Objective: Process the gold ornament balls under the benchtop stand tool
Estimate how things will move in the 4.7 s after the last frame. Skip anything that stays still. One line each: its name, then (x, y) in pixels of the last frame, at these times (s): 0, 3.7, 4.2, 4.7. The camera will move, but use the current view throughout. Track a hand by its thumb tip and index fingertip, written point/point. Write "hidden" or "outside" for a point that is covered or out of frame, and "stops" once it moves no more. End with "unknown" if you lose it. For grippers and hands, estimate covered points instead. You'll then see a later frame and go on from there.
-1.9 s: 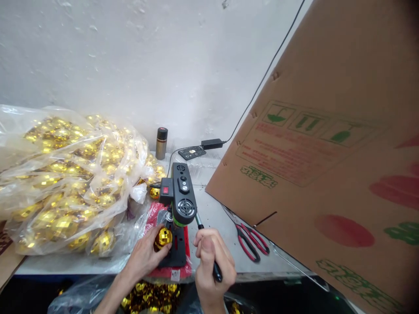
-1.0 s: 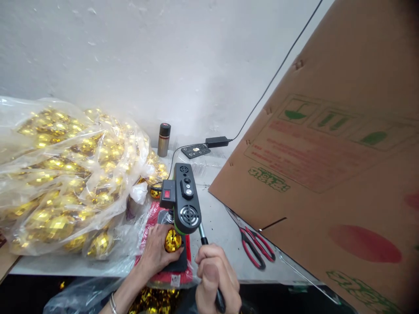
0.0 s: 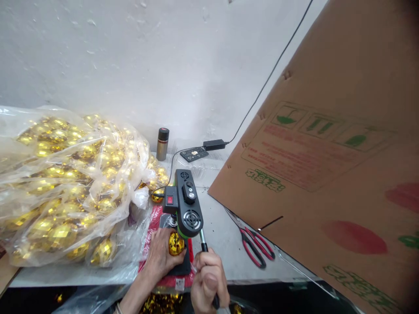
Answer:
gold faceted ornament ball: hidden (160, 269) (164, 237) (174, 241)
black-handled drill press lever: (209, 275) (219, 262) (219, 262) (216, 267)
left hand: (178, 248)/(175, 237) (154, 278)/(156, 248) (166, 238)/(161, 227) (173, 247)/(172, 230)
right hand: (208, 272)/(194, 280) (164, 276)/(158, 262) unknown

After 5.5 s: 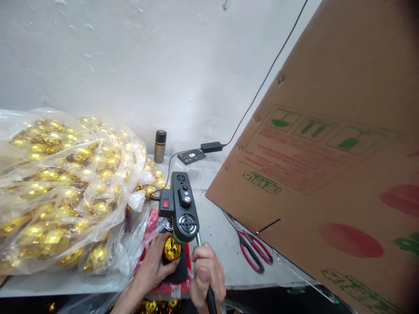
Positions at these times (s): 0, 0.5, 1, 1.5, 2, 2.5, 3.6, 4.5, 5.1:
gold faceted ornament ball: (172, 249) (173, 248) (173, 250) (169, 265) hidden hidden hidden hidden hidden
gold faceted ornament ball: hidden hidden hidden hidden hidden (150, 224) (168, 249) (172, 249) (173, 249)
black-handled drill press lever: (206, 281) (205, 278) (209, 275) (214, 272) (213, 271) (213, 269) (216, 278) (209, 278) (205, 276)
left hand: (173, 259)/(173, 240) (173, 259)/(174, 237) (174, 258)/(174, 239) (170, 283)/(168, 250) unknown

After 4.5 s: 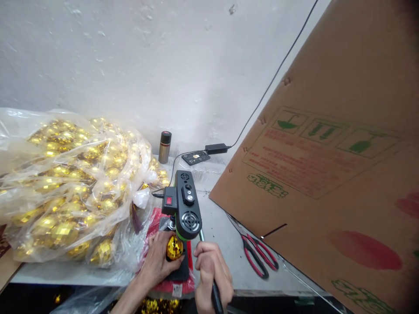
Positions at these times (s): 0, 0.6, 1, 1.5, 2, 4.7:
black-handled drill press lever: (211, 277) (206, 274) (207, 274) (200, 281) (221, 267) (214, 271)
right hand: (205, 256)/(194, 273) (208, 262)/(192, 275) (207, 261)/(192, 275) (200, 265)/(187, 274) (213, 240)/(199, 261) (211, 247)/(196, 265)

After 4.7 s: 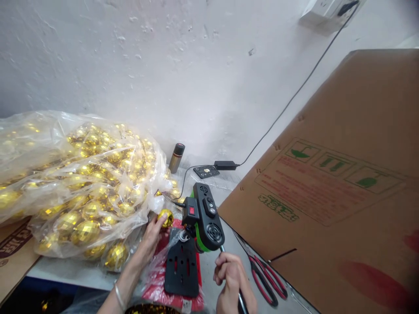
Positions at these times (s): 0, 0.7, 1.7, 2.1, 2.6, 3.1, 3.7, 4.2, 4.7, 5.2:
gold faceted ornament ball: hidden (178, 256) (183, 261) (182, 262) (182, 263) (183, 261) (178, 265) hidden hidden hidden
gold faceted ornament ball: hidden hidden hidden hidden hidden hidden hidden hidden (164, 209) (172, 250)
black-handled drill press lever: (235, 286) (235, 292) (229, 294) (227, 292) (227, 294) (225, 295) (239, 281) (229, 289) (235, 291) (243, 284)
right hand: (232, 262)/(215, 279) (228, 265)/(213, 281) (224, 276)/(211, 290) (224, 277)/(209, 288) (223, 278)/(209, 289) (223, 276)/(208, 287) (230, 258)/(217, 273) (222, 266)/(211, 281) (229, 266)/(217, 281) (234, 255)/(225, 276)

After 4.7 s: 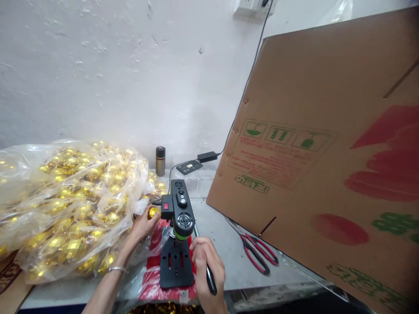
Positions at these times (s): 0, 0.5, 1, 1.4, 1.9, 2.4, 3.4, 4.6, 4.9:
gold faceted ornament ball: (153, 213) (167, 250) (173, 253) (177, 257) (178, 260) (178, 260) (178, 258) (161, 302) hidden
black-handled drill press lever: (206, 266) (210, 257) (208, 263) (206, 270) stops
left hand: (158, 213)/(157, 210) (170, 252)/(166, 239) (178, 259)/(173, 244) (181, 265)/(178, 249) (182, 266)/(180, 250) (181, 267)/(179, 250) (182, 266)/(179, 252) (141, 240)/(144, 229) (135, 230)/(138, 219)
right hand: (201, 246)/(191, 261) (202, 235)/(195, 255) (201, 241)/(191, 255) (202, 253)/(192, 267) (204, 254)/(191, 271) (203, 259)/(191, 271) (203, 258)/(191, 269) (202, 249)/(193, 268) (201, 252)/(194, 270)

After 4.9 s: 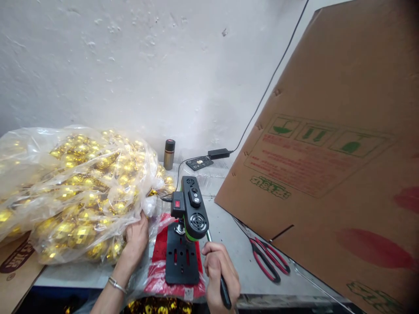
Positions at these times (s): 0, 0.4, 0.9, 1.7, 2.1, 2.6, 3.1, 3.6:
gold faceted ornament ball: hidden (152, 226) (171, 242) (184, 253) stops
black-handled drill press lever: (219, 275) (222, 275) (226, 270) (225, 272) (224, 275) (222, 277) (218, 277) (218, 278)
left hand: (142, 222)/(144, 211) (159, 225)/(153, 219) (175, 238)/(171, 238) (186, 260)/(183, 243) (184, 262)/(183, 245) stops
right hand: (212, 256)/(204, 274) (213, 250)/(204, 266) (218, 243)/(207, 261) (218, 248)/(206, 262) (216, 250)/(203, 263) (214, 256)/(203, 271) (213, 262)/(201, 272) (214, 264)/(200, 272)

